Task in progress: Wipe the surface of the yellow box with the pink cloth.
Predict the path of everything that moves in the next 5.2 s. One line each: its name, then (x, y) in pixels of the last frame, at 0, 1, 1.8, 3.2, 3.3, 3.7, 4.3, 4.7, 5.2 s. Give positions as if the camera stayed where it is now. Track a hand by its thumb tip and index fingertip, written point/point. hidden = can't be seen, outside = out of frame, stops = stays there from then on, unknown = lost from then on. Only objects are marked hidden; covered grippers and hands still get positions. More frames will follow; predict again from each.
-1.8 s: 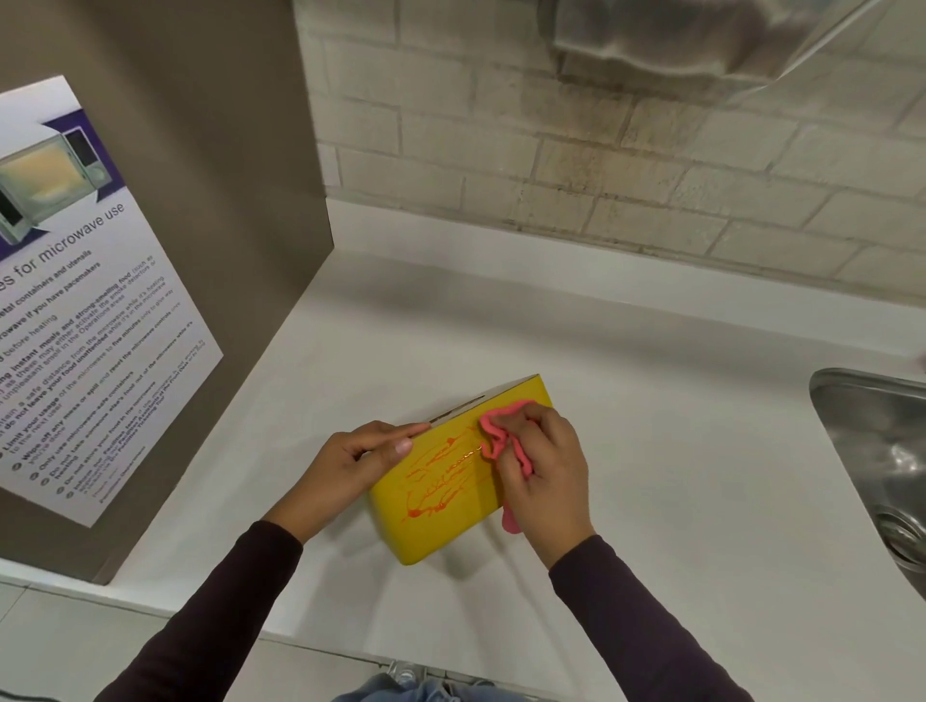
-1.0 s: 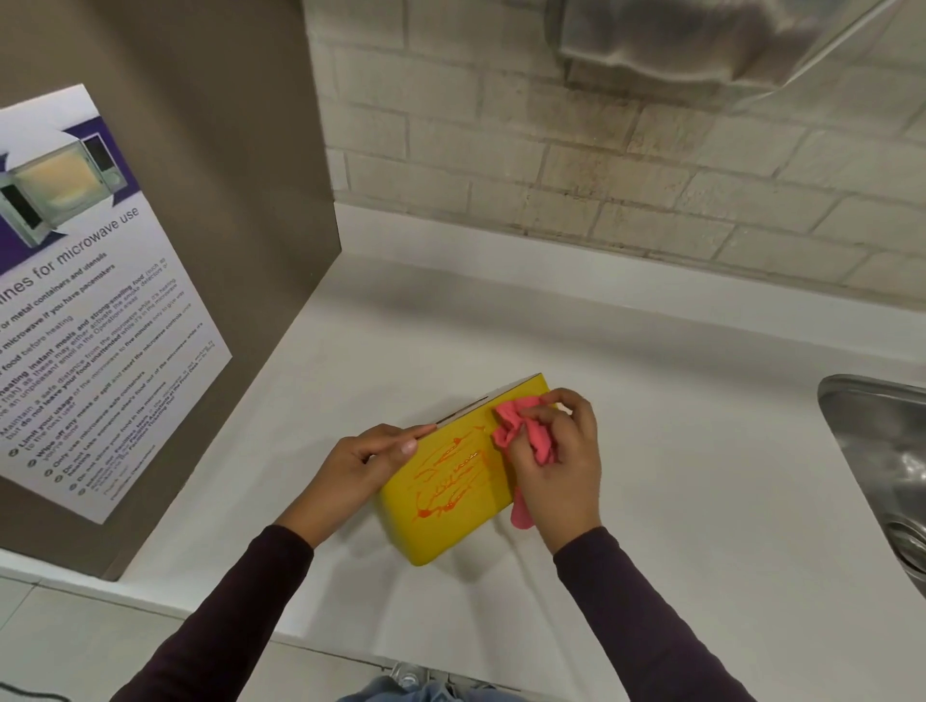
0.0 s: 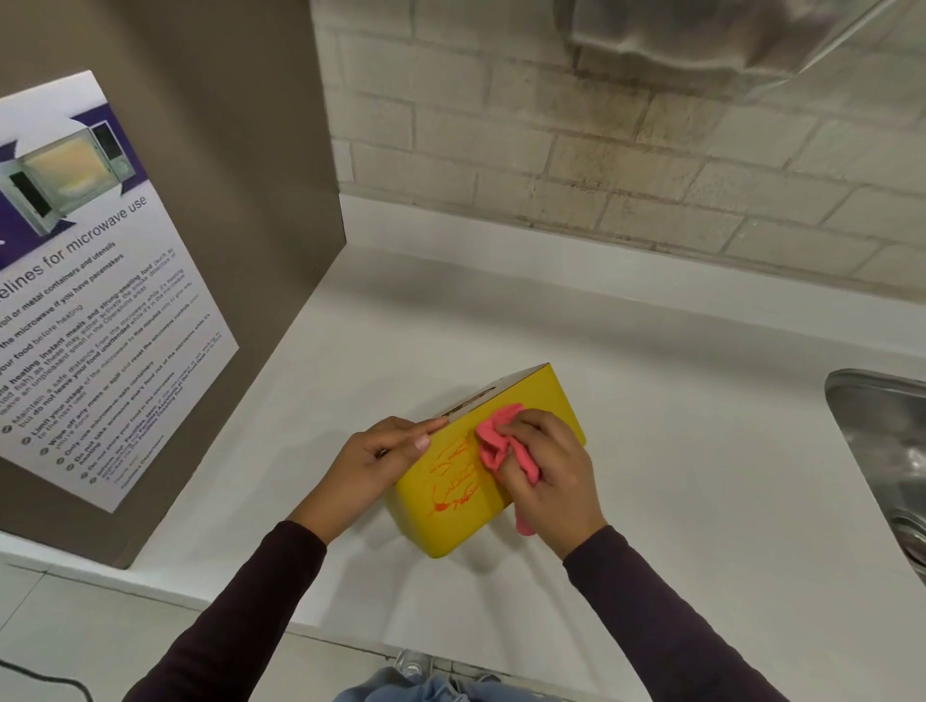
pink cloth: (508, 449) (471, 455) (496, 454) (466, 476) (478, 469) (452, 484) (436, 482) (463, 526) (562, 541)
right hand: (507, 441)/(498, 422) (474, 441)/(463, 421) (503, 432)/(492, 413) (469, 464)/(454, 443) (482, 449)/(467, 435) (456, 475)/(444, 460) (428, 482)/(422, 461) (450, 540)/(447, 522) (592, 481)/(549, 485)

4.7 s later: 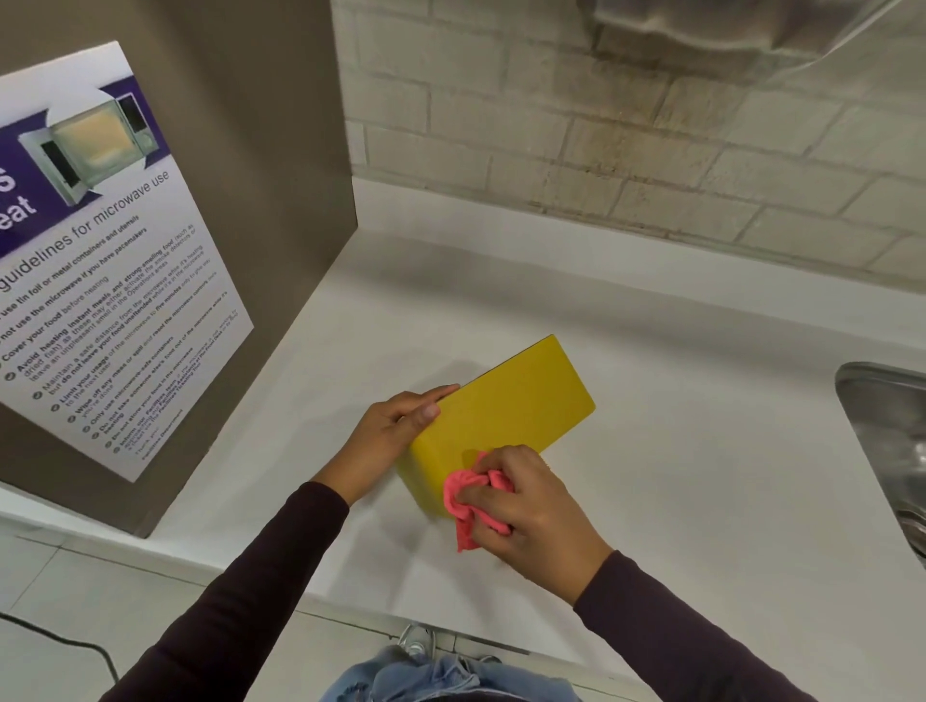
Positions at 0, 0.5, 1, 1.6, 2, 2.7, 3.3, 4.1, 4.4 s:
pink cloth: (475, 502) (572, 519) (590, 503) (608, 511) (614, 507) (568, 492) (567, 493) (682, 457) (630, 468)
right hand: (462, 516)/(459, 498) (603, 462)/(560, 465) (618, 482)/(583, 463) (616, 484)/(605, 466) (591, 503)/(599, 472) (611, 556)/(587, 505) (613, 528)/(598, 507) (751, 398)/(754, 387) (648, 478)/(633, 467)

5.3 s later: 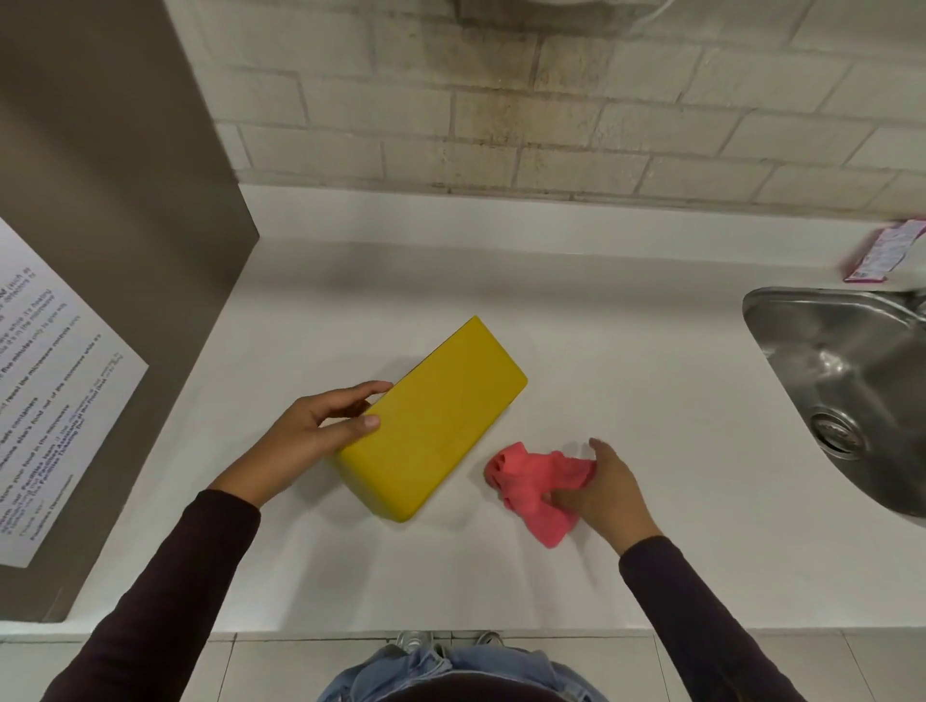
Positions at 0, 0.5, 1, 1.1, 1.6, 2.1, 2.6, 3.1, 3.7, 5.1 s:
yellow tissue box: (430, 420) (429, 426) (446, 391) (446, 386) (425, 398) (436, 407) (433, 406) stops
pink cloth: (538, 488) (538, 440) (544, 431) (533, 443) (579, 429) (495, 340) (511, 369) (514, 380) (498, 385) (465, 353)
left hand: (382, 417)/(396, 387) (458, 347)/(413, 409) (437, 353)/(450, 335) (431, 360)/(438, 342) (373, 349)/(399, 360) (399, 358)/(412, 371) (389, 357)/(415, 366) (389, 355)/(411, 364) (397, 356)/(411, 371) (398, 353)/(415, 365)
right hand: (542, 487)/(574, 454) (546, 438)/(532, 416) (551, 428)/(534, 390) (542, 441)/(521, 397) (583, 422)/(582, 398) (487, 336)/(467, 305) (506, 354)/(491, 326) (504, 374)/(494, 349) (501, 427)/(467, 363) (463, 373)/(436, 338)

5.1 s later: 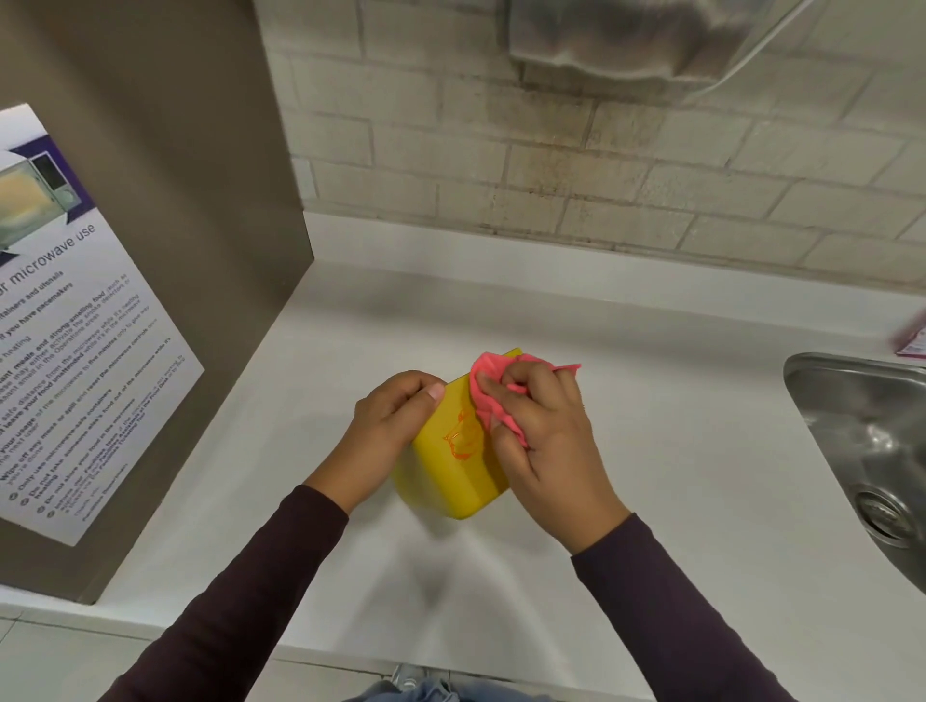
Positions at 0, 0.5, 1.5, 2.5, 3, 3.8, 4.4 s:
yellow tissue box: (463, 437) (464, 432) (461, 421) (465, 416) (461, 419) (441, 405) (463, 417)
pink cloth: (503, 391) (529, 415) (444, 428) (491, 476) (512, 387) (470, 478) (574, 511)
left hand: (441, 384)/(453, 396) (440, 382)/(452, 398) (424, 374)/(440, 399) (432, 368)/(424, 399) (438, 373)/(444, 394) (397, 360)/(411, 379) (519, 454)/(463, 384)
right hand: (500, 410)/(477, 373) (527, 410)/(506, 373) (441, 440)/(418, 394) (494, 495)/(464, 479) (507, 391)/(486, 374) (449, 497)/(448, 492) (581, 477)/(566, 478)

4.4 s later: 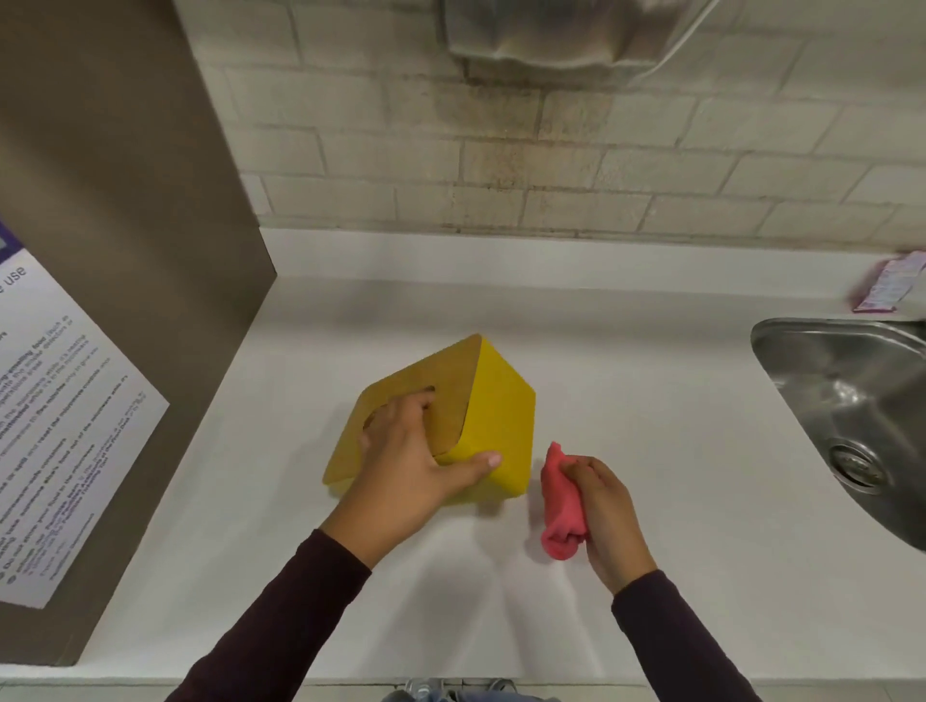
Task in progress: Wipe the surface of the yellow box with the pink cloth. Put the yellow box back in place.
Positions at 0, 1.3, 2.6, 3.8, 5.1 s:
yellow tissue box: (441, 423) (430, 453) (430, 453) (323, 407) (283, 316)
pink cloth: (561, 504) (848, 556) (890, 544) hidden hidden
left hand: (499, 455)/(438, 389) (710, 478)/(712, 484) (436, 458)/(445, 466) (273, 392)/(285, 379) (212, 391)/(229, 379)
right hand: (567, 468)/(551, 471) (828, 534)/(809, 516) (543, 429)/(517, 399) (352, 473)/(346, 402) (303, 361)/(308, 306)

